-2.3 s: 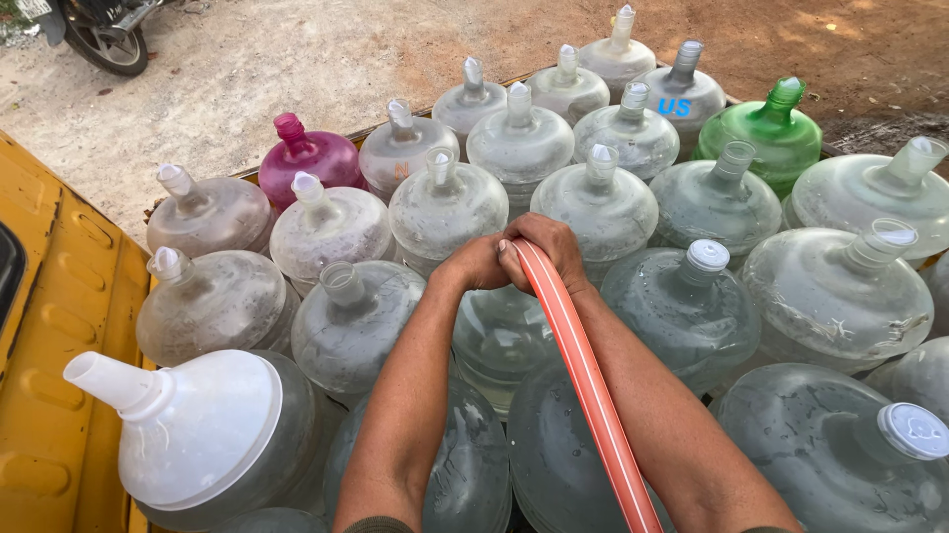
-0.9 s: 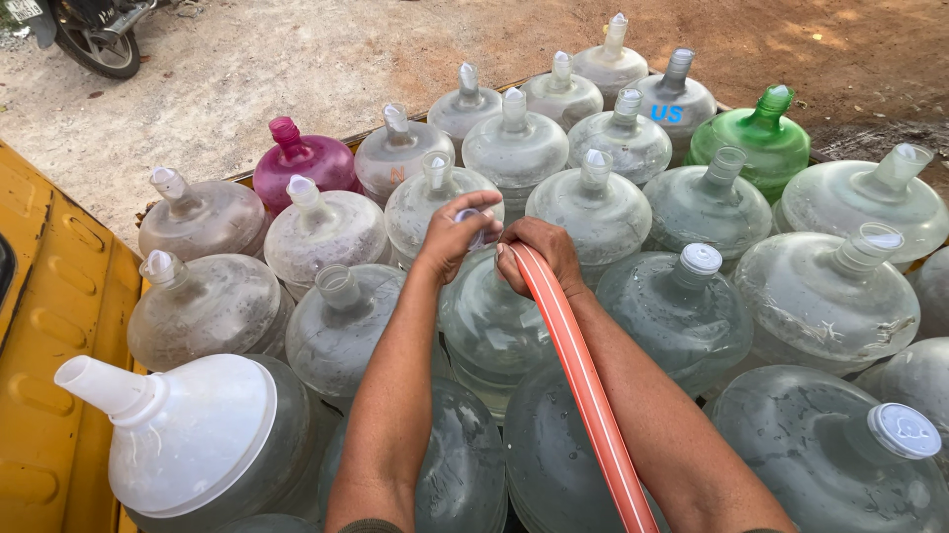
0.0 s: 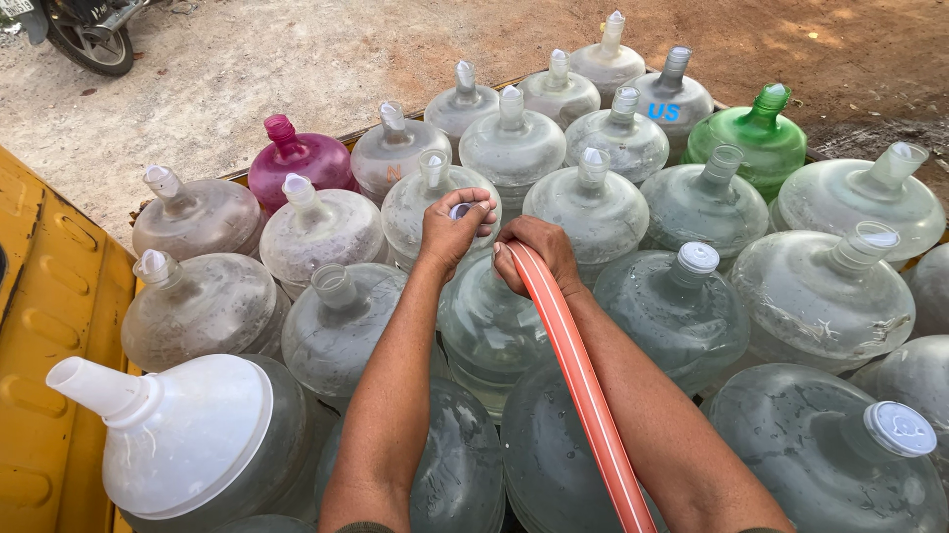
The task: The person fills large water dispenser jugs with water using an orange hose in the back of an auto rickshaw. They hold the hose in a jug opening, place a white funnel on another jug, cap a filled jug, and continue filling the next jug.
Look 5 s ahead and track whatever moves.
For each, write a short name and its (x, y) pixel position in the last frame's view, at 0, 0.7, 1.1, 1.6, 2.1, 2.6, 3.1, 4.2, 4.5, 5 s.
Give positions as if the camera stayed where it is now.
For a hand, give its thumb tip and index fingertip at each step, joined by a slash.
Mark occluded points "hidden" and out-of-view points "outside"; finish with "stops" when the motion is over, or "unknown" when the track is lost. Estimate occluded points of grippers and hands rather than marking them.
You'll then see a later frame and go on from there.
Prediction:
white plastic jug cap: (461, 212) (480, 236) (482, 241) stops
left hand: (486, 203)/(488, 195) (500, 237)/(498, 229) (498, 242)/(497, 232) (500, 245)/(499, 236) stops

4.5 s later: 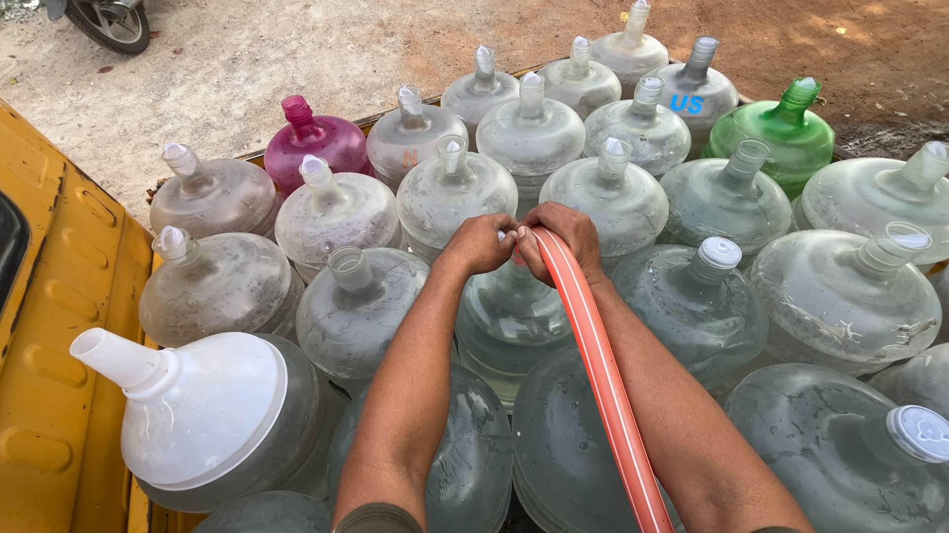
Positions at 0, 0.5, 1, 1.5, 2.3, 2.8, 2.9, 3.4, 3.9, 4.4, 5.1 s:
orange striped hose: (603, 370) (602, 368) (601, 368) (601, 369) (554, 356) (428, 393) (441, 403) stops
white plastic jug cap: (501, 235) (501, 235) (502, 236) (503, 235) (338, 251) (201, 265) (154, 270) (347, 276) (602, 324) (598, 327) (592, 331)
white plastic jug cap: (612, 147) (612, 147) (612, 147) (612, 147) (612, 147) (612, 147) (612, 147) (612, 147) (612, 147) (615, 143) (518, 254)
left hand: (515, 236)/(515, 230) (515, 236)/(517, 229) (516, 235)/(517, 230) (514, 236)/(517, 230) (244, 175)/(256, 181) (161, 234)/(168, 237) (169, 253)/(175, 254) (324, 245)/(333, 247) (609, 178)/(581, 157) (633, 136)/(622, 136) (546, 253)/(523, 232)
right hand: (522, 232)/(526, 230) (522, 233)/(526, 229) (523, 232)/(526, 228) (523, 231)/(526, 228) (436, 175)/(424, 171) (305, 272)/(311, 258) (356, 297)/(333, 252) (468, 302)/(465, 217) (600, 323)/(606, 324) (593, 350)/(598, 331) (592, 344)/(602, 336)

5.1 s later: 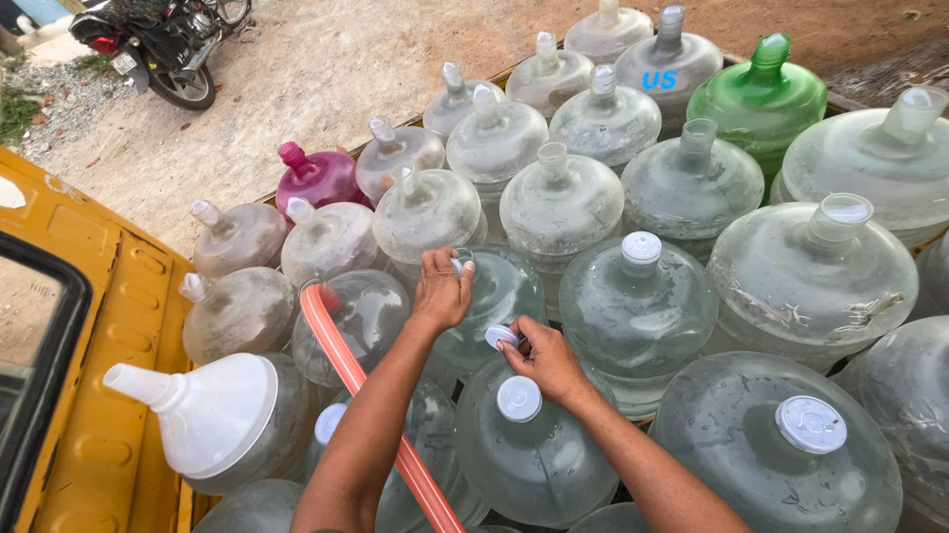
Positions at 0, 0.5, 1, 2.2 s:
left hand: (472, 266)/(452, 248) (498, 254)/(475, 237) (441, 484)/(431, 386) outside
right hand: (500, 348)/(512, 340) (497, 348)/(510, 340) (493, 337)/(508, 329) outside

